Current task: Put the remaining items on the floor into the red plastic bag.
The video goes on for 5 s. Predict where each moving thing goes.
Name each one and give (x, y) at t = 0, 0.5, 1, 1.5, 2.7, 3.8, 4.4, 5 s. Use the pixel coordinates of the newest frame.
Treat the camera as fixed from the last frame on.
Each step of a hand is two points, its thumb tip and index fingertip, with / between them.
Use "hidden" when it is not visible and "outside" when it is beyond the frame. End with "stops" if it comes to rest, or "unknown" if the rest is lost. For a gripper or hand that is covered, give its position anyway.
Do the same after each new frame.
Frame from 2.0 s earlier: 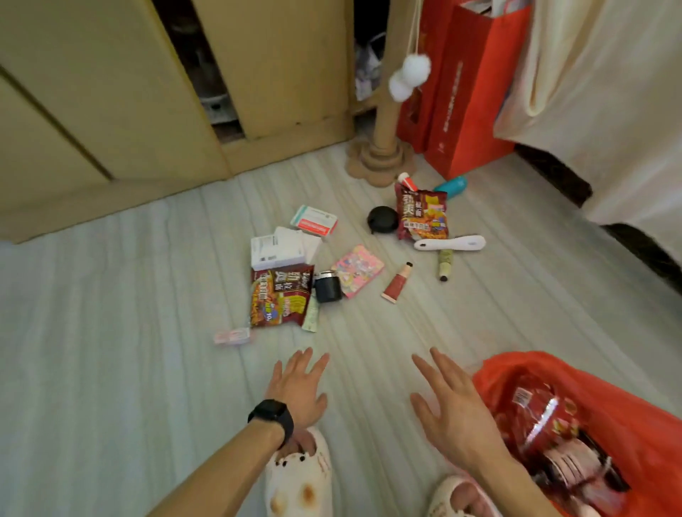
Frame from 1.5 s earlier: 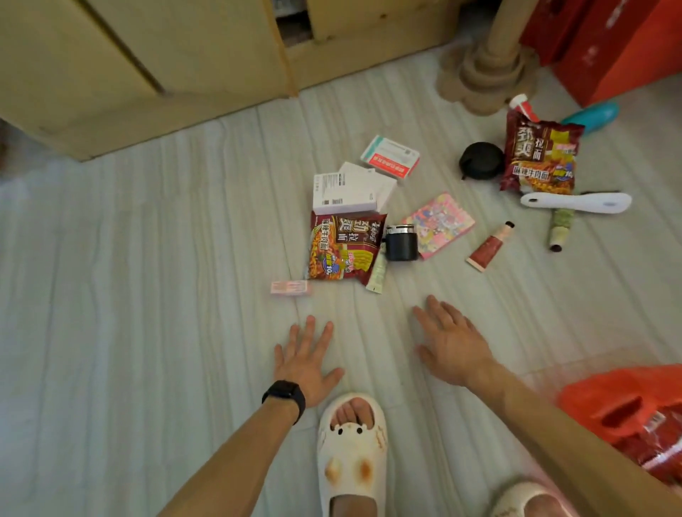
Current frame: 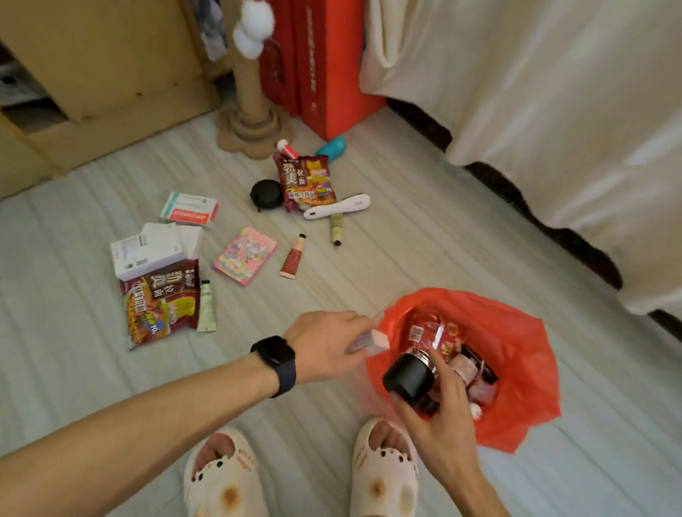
small pink box: (369, 342) (394, 341) (415, 341) (415, 341) (415, 341) (415, 341) hidden hidden
black jar with silver rim: (410, 374) (471, 355) (459, 348) (472, 353) stops
dark red instant noodle packet: (162, 303) (162, 303) (162, 303) (162, 303) (172, 297) (354, 341) (455, 325) (454, 341)
pale green cream tube: (207, 307) (207, 307) (207, 307) (207, 307) (244, 320) (462, 387) (525, 366) hidden
left hand: (376, 347)/(379, 320) (435, 341)/(451, 319) (412, 342)/(445, 303) (275, 319)/(287, 269) (193, 291)/(167, 269) (347, 356)/(367, 313) (469, 345)/(441, 307) (391, 318)/(396, 328)
right hand: (392, 399)/(426, 350) (457, 368)/(486, 329) (460, 364)/(475, 321) (367, 342)/(370, 299) (257, 364)/(249, 330) (462, 408)/(467, 393) (520, 379)/(529, 368) (541, 366)/(545, 370)

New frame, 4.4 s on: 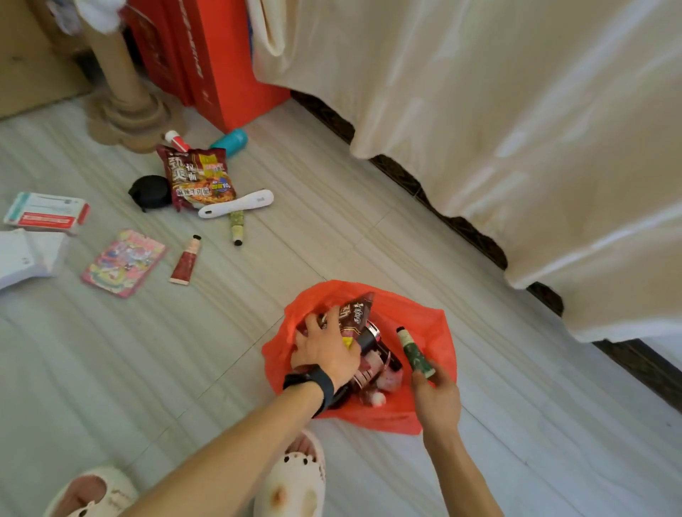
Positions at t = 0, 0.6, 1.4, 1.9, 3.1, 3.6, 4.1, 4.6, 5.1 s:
red plastic bag: (364, 357) (370, 360) (381, 351) (366, 361) (354, 358) stops
dark red instant noodle packet: (343, 322) (325, 342) stops
pink cartoon packet: (125, 263) (125, 263) (125, 263) (125, 263) (125, 263) (125, 263) (125, 263) (131, 321) (75, 355)
red cream tube: (185, 260) (185, 260) (185, 260) (185, 260) (185, 260) (185, 260) (179, 268) (187, 327) (322, 364)
left hand: (360, 340)/(336, 304) (281, 322)/(288, 331) (339, 204)/(337, 194) (328, 330)/(344, 296) (145, 285)/(162, 252) (84, 388)/(75, 344) (120, 335)/(106, 292) (137, 366)/(125, 323) (70, 405)/(64, 342)
right hand: (410, 367)/(420, 354) (427, 351)/(433, 355) (527, 308)/(539, 288) (438, 403)/(451, 367) (262, 374)/(247, 312) (185, 353)/(171, 319) (170, 311)/(170, 275) (201, 350)/(192, 333) (317, 399)/(303, 385)

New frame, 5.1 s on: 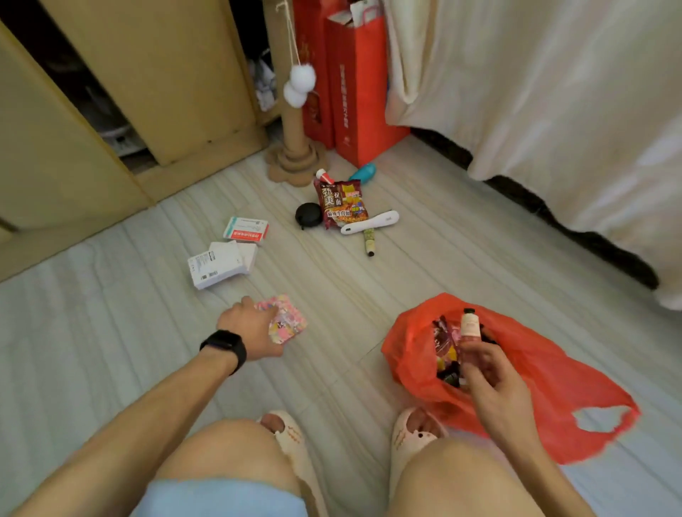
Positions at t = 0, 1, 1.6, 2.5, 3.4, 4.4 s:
red plastic bag: (501, 375) (496, 376) (478, 378) stops
pink cartoon packet: (281, 319) (502, 371) (492, 357) stops
red cream tube: (470, 339) (498, 337) hidden hidden hidden hidden
olive green cream tube: (370, 242) (370, 242) (370, 242) (370, 242) (323, 308) hidden
white box with printed label: (216, 265) (216, 265) (216, 265) (216, 265) (283, 320) (519, 340)
plain white box: (244, 254) (244, 254) (244, 254) (244, 254) (268, 303) (280, 313)
left hand: (283, 349)/(276, 309) (420, 361)/(428, 332) (436, 328)/(451, 288) (287, 336)/(279, 308) (290, 335)/(278, 299) (519, 370)/(527, 311)
right hand: (466, 366)/(458, 350) (518, 390)/(510, 390) (486, 342)/(498, 306) (357, 265)/(360, 241) (338, 325)/(322, 324) (562, 352)/(522, 349)

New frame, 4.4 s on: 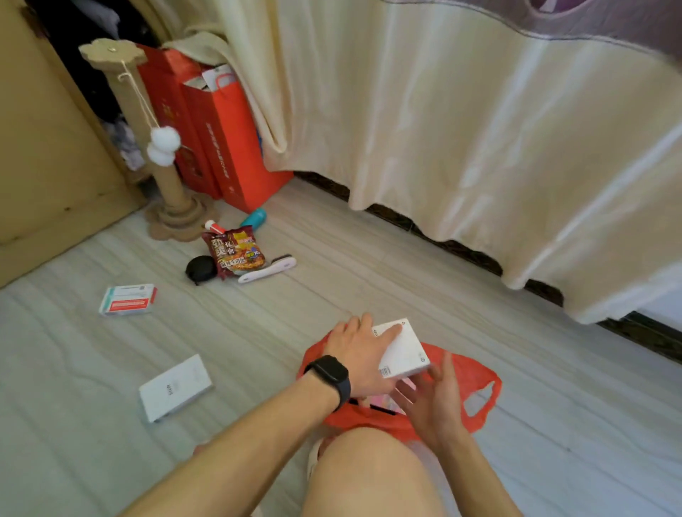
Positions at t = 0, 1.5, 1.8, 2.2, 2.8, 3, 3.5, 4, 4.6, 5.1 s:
red plastic bag: (405, 392) (400, 367) (398, 371) (406, 368) (403, 368) (394, 362) stops
white box with printed label: (400, 350) (404, 370) stops
white-handled brush: (267, 270) (267, 270) (267, 270) (267, 270) (267, 270) (267, 270) (267, 270) (267, 270) (267, 270) (264, 300)
left hand: (398, 378)/(397, 323) (337, 338)/(315, 318) (351, 331)/(385, 293) (337, 367)/(347, 328) (351, 352)/(351, 331) (308, 341)/(334, 297) (339, 327)/(352, 299) (171, 357)/(171, 322) (192, 381)/(197, 353) (195, 381)/(198, 352)
right hand: (430, 351)/(404, 357) (482, 356)/(485, 351) (435, 353)/(441, 303) (432, 397)/(428, 343) (414, 371)/(420, 342) (442, 387)/(442, 333) (402, 356)/(397, 327) (283, 331)/(278, 307) (253, 334)/(242, 308) (262, 303)/(256, 295)

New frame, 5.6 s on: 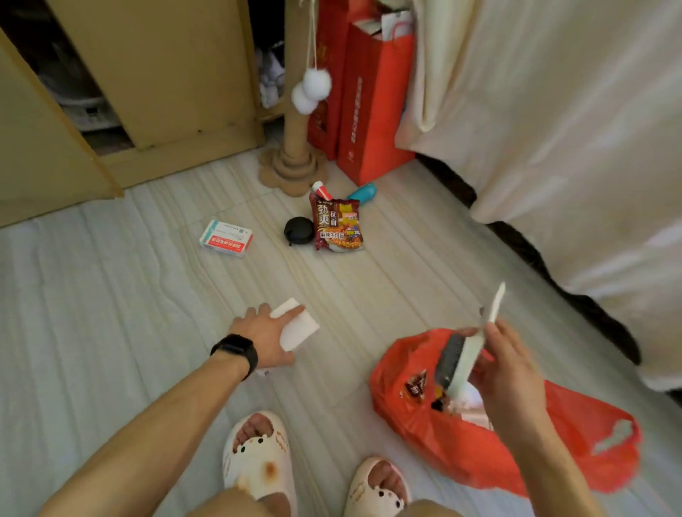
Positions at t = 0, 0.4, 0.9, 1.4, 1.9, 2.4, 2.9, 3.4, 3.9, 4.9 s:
red plastic bag: (490, 416) (490, 416) (490, 416) (457, 405) (459, 401) stops
plain white box: (290, 328) (443, 337) (569, 447) (581, 414) (474, 405) stops
white-handled brush: (472, 346) (505, 429) hidden hidden hidden hidden hidden hidden hidden hidden
red, white and teal medicine box: (227, 238) (227, 238) (227, 238) (227, 238) (227, 238) (227, 238) (227, 238) (227, 238) (227, 238) (242, 343)
dark red instant noodle packet: (338, 223) (338, 223) (338, 223) (338, 223) (338, 223) (338, 223) (338, 223) (338, 223) (339, 221) (336, 311)
left hand: (297, 355)/(301, 301) (425, 364)/(466, 302) (528, 459)/(574, 388) (478, 409)/(480, 359) (435, 348)/(446, 354) (454, 411)/(477, 346) (287, 294)/(302, 241) (266, 351)/(260, 317) (277, 320)/(269, 293) (262, 360)/(262, 328)
right hand: (488, 328)/(469, 327) (501, 413)/(494, 410) (589, 426)/(541, 416) (584, 418)/(615, 405) (570, 474)/(577, 469) (534, 460)/(549, 402) (402, 307)/(406, 266) (340, 341)/(332, 312) (319, 257)/(334, 226) (305, 324)/(340, 288)

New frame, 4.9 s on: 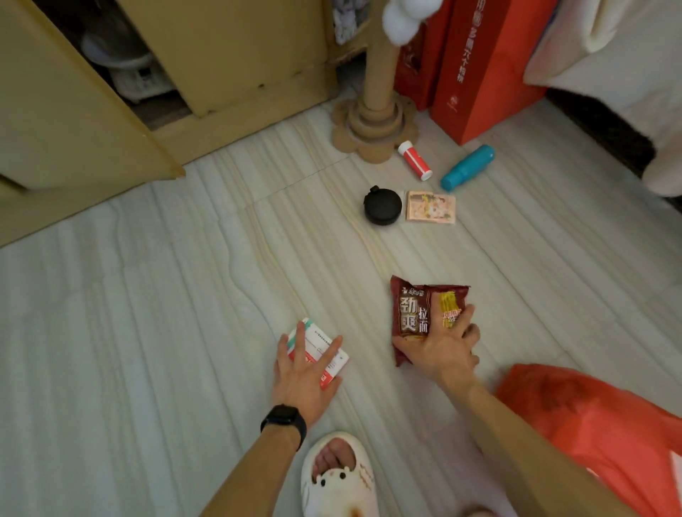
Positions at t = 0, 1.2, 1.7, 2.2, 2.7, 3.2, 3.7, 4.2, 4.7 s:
red, white and teal medicine box: (317, 353) outside outside outside outside hidden hidden hidden hidden
dark red instant noodle packet: (428, 318) outside outside outside outside hidden hidden hidden hidden
round black case: (383, 206) (383, 206) (383, 206) (383, 206) (383, 206) (383, 206) (383, 206) (383, 205) (348, 314)
small peach card packet: (430, 207) (430, 207) (430, 207) (430, 207) (430, 207) (430, 207) (429, 205) (426, 270) (425, 309)
left hand: (339, 375)/(339, 337) outside outside outside (580, 335)/(662, 267) (359, 344)/(356, 300) (375, 338)/(357, 299) (396, 225)/(398, 187) (369, 331)/(365, 309)
right hand: (391, 338)/(436, 292) outside outside outside outside (449, 349)/(449, 312) (415, 240)/(431, 206) (408, 319)/(427, 273) (414, 325)/(414, 302)

